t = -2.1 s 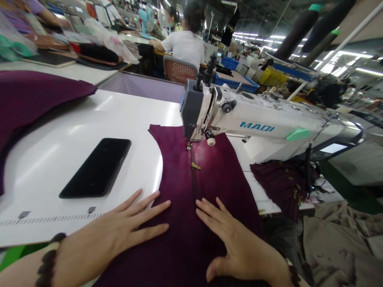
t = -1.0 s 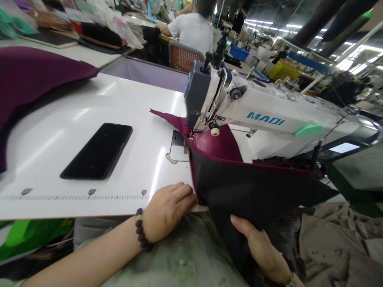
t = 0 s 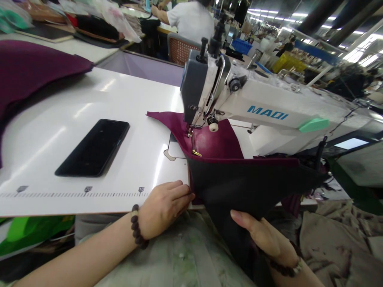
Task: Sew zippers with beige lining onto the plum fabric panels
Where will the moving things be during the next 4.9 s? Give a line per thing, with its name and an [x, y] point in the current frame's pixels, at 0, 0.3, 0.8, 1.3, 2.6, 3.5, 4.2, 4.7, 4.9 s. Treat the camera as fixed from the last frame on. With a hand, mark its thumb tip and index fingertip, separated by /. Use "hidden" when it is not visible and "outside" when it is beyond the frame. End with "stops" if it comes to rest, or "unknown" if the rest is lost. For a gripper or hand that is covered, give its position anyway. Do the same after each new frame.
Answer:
plum fabric panel with zipper: [218, 179] [215, 177] [212, 176] [207, 172] [196, 181] [194, 175] [192, 175] [191, 172] [191, 171]
left hand: [193, 198]/[194, 201] [191, 198]/[185, 208] [191, 197]/[184, 208] [190, 201]/[187, 207] [186, 209]/[191, 176] [189, 192]/[190, 165] [187, 194]/[189, 164] [187, 185]/[189, 159] [187, 181]/[188, 157]
right hand: [230, 209]/[221, 204] [227, 208]/[219, 205] [228, 201]/[219, 196] [222, 207]/[209, 191] [203, 194]/[193, 177] [194, 167]/[191, 155] [194, 166]/[190, 154] [193, 160]/[191, 148] [193, 155]/[191, 144]

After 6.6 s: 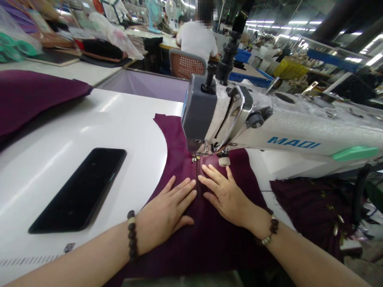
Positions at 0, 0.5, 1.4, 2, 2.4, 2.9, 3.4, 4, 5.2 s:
plum fabric panel with zipper: [199, 199] [198, 184] [198, 173] [197, 166] [196, 163] [197, 162] [199, 161] [206, 187] [206, 191]
left hand: [193, 219]/[198, 193] [192, 203]/[197, 180] [195, 198]/[196, 176] [195, 185]/[196, 168] [194, 179]/[196, 166] [195, 178]/[197, 165] [194, 176]/[196, 164] [189, 176]/[188, 167] [198, 189]/[192, 165]
right hand: [207, 193]/[198, 179] [206, 179]/[197, 167] [202, 175]/[198, 161] [200, 168]/[198, 164] [200, 164]/[200, 167] [201, 162]/[200, 166] [212, 159]/[209, 161] [213, 221]/[216, 200] [200, 176]/[197, 161]

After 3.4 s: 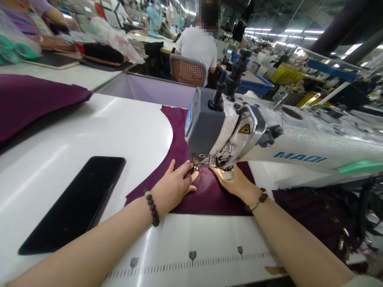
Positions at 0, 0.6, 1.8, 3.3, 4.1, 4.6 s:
plum fabric panel with zipper: [200, 169] [206, 194] [207, 201] [208, 198] [207, 197] [203, 193]
left hand: [196, 186]/[198, 173] [191, 186]/[190, 176] [201, 200]/[194, 174] [200, 193]/[195, 170] [200, 194]/[194, 170] [187, 190]/[181, 167]
right hand: [214, 168]/[211, 169] [216, 236]/[219, 212] [202, 185]/[199, 170] [201, 180]/[199, 167] [201, 181]/[198, 168] [224, 194]/[223, 178]

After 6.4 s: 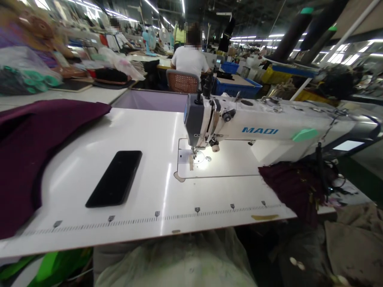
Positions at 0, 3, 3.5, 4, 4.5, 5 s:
beige lining piece: hidden outside outside [277, 249] [216, 184] [213, 176]

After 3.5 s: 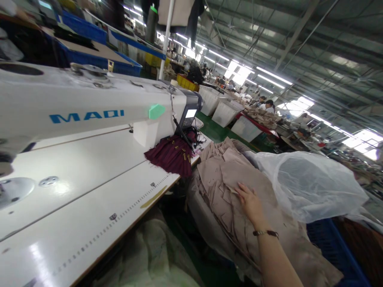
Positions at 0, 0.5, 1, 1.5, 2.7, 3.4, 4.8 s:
beige lining piece: [238, 182] [120, 256] [57, 223] [43, 217] [84, 233] [72, 222] hidden
right hand: [242, 195]/[235, 189] [93, 186]/[79, 206] outside/[54, 272] [75, 238]/[84, 244] [26, 256]/outside [17, 224]/outside [172, 166]/[165, 163]

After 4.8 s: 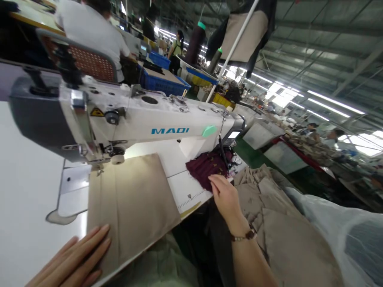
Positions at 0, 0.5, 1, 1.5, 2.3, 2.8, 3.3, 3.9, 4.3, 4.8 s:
beige lining piece: hidden hidden [134, 205] [131, 208] [131, 223] [132, 227] [137, 227] [145, 217] [145, 211] [144, 209]
plum zipper with gold pull: hidden [207, 162] [201, 155] [91, 223] [100, 243] [96, 249] [101, 249] [114, 235] [115, 229] [116, 225]
right hand: [214, 183]/[206, 177] [211, 163]/[204, 159] [199, 154]/[194, 153] [112, 232]/[92, 241] [107, 210]/[98, 196] [106, 216]/[93, 200] [103, 217]/[93, 198] [116, 208]/[105, 190] [115, 204]/[102, 188] [115, 201]/[104, 185]

